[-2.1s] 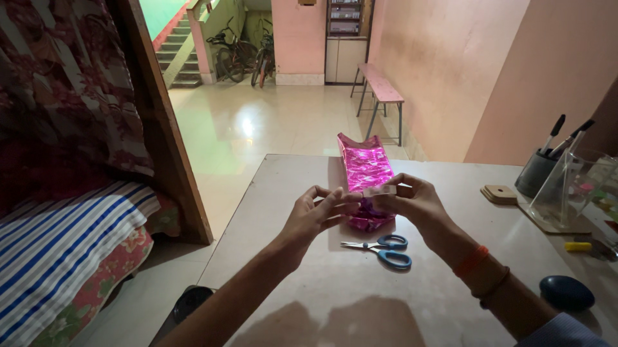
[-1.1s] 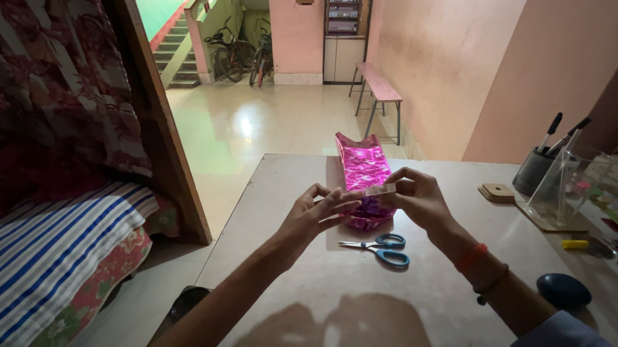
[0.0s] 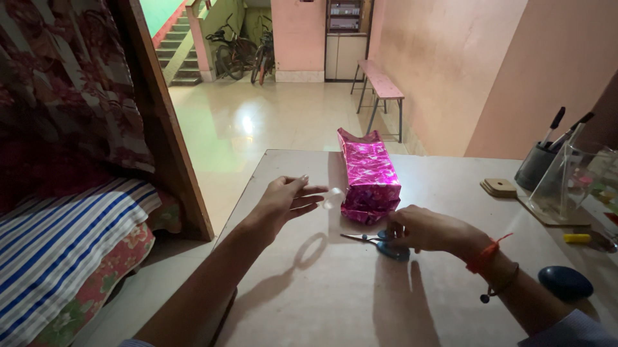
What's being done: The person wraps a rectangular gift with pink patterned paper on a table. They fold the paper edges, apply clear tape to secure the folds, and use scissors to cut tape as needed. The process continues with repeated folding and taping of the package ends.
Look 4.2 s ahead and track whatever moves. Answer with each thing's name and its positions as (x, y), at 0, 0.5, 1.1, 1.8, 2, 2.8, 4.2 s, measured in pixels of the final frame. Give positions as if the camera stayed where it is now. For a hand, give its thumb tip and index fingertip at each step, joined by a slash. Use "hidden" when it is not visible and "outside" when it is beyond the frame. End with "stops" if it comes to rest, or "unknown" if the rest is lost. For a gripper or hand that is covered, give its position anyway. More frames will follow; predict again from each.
blue-handled scissors: (380, 242) (354, 215) (356, 211) (358, 208) (355, 207) (359, 204) (361, 203)
clear tape roll: (332, 199) (323, 194) (337, 188) (347, 188) stops
left hand: (304, 176)/(309, 184) (297, 177)/(301, 181) (309, 176)/(322, 180) (316, 177)/(326, 180) stops
right hand: (390, 243)/(396, 238) (369, 221)/(357, 228) (360, 202)/(358, 236) (364, 200)/(358, 232) (363, 201)/(356, 229) (367, 196)/(361, 226) (365, 194)/(365, 223)

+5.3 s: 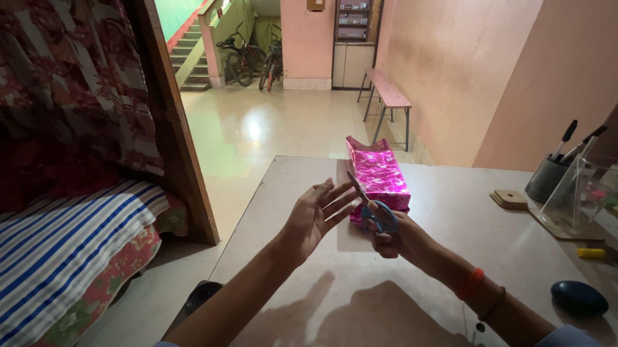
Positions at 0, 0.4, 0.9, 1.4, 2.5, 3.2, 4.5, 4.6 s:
blue-handled scissors: (371, 208) (378, 237) (395, 252) stops
clear tape roll: (360, 195) (355, 199) (349, 204) (335, 208) (266, 230) stops
left hand: (329, 180)/(339, 185) (301, 177)/(310, 179) (309, 165)/(317, 180) (309, 203)/(293, 195) (261, 233)/(236, 212) (244, 210)/(229, 197) (366, 195)/(344, 163) (375, 200)/(348, 161)
right hand: (377, 201)/(374, 227) (384, 246)/(378, 241) (391, 224)/(382, 211) (341, 210)/(338, 200) (270, 229)/(258, 217) (273, 236)/(268, 213) (396, 203)/(398, 185) (392, 204)/(396, 186)

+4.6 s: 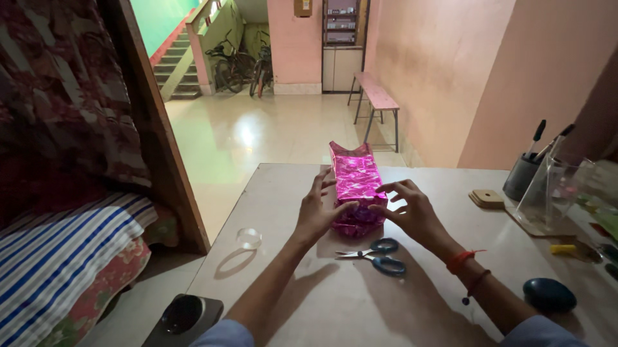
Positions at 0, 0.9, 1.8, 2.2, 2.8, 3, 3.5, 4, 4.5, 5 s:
left hand: (356, 205)/(329, 167) (359, 214)/(354, 175) (357, 215)/(357, 179) (357, 214)/(354, 174) (356, 214)/(350, 179) (356, 216)/(355, 190) (353, 215)/(360, 205) (362, 211)/(363, 206) (357, 218)/(361, 207) (355, 211)/(361, 204)
right hand: (373, 208)/(377, 190) (370, 204)/(381, 185) (369, 194)/(376, 184) (375, 188)/(378, 185) (377, 211)/(386, 210) (375, 215)/(380, 210) (380, 223)/(377, 210) (374, 224)/(373, 209) (372, 224)/(375, 212) (377, 219)/(383, 212)

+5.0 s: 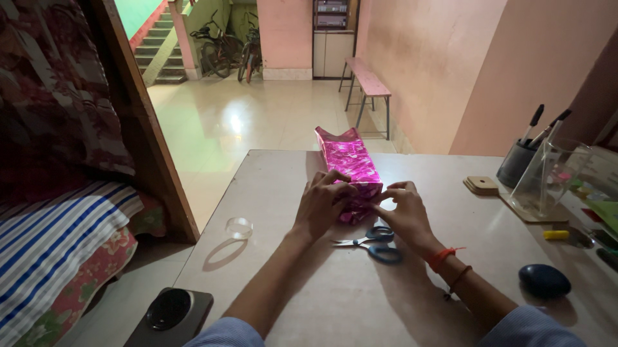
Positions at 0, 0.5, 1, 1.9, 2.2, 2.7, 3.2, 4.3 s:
left hand: (348, 199)/(354, 191) (347, 200)/(348, 185) (351, 202)/(347, 180) (334, 170)/(330, 161) (337, 199)/(321, 176) (318, 209)/(321, 183) (326, 222)/(334, 196) (339, 212)/(343, 195)
right hand: (370, 206)/(376, 200) (371, 204)/(382, 200) (370, 202)/(378, 184) (375, 208)/(388, 178) (375, 207)/(385, 180) (377, 208)/(384, 183) (377, 209)/(384, 198) (358, 227)/(355, 215)

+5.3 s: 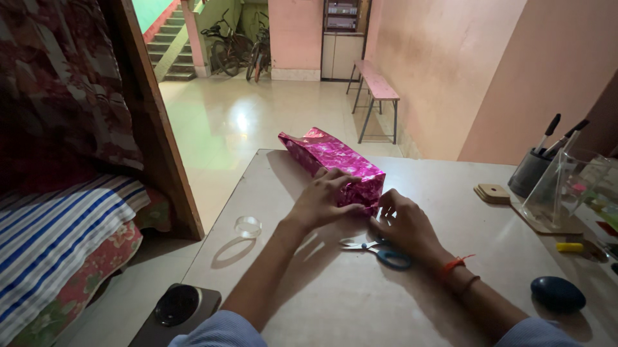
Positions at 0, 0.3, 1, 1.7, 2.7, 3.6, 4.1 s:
left hand: (361, 208)/(356, 176) (356, 211)/(356, 177) (357, 215)/(355, 178) (337, 196)/(347, 175) (344, 217)/(345, 179) (344, 200)/(338, 176) (342, 205)/(337, 179)
right hand: (370, 217)/(382, 205) (369, 216)/(379, 209) (371, 217)/(380, 204) (377, 219)/(371, 202) (374, 208)/(370, 201) (363, 207)/(367, 179) (360, 211)/(364, 180)

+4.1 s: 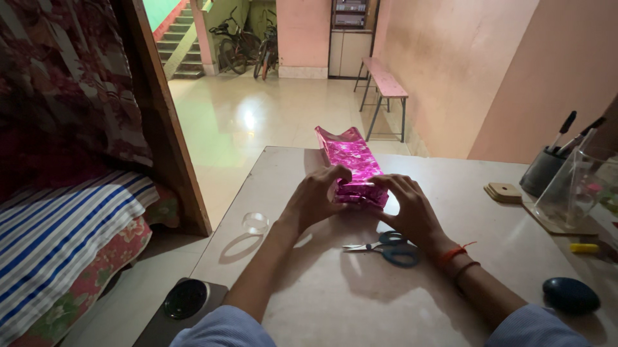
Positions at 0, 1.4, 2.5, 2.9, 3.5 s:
left hand: (351, 204)/(347, 177) (353, 216)/(353, 174) (351, 221)/(354, 174) (351, 219)/(355, 176) (356, 226)/(362, 169)
right hand: (370, 210)/(374, 179) (389, 205)/(399, 180) (384, 202)/(392, 176) (384, 202)/(390, 175) (390, 179)/(387, 163)

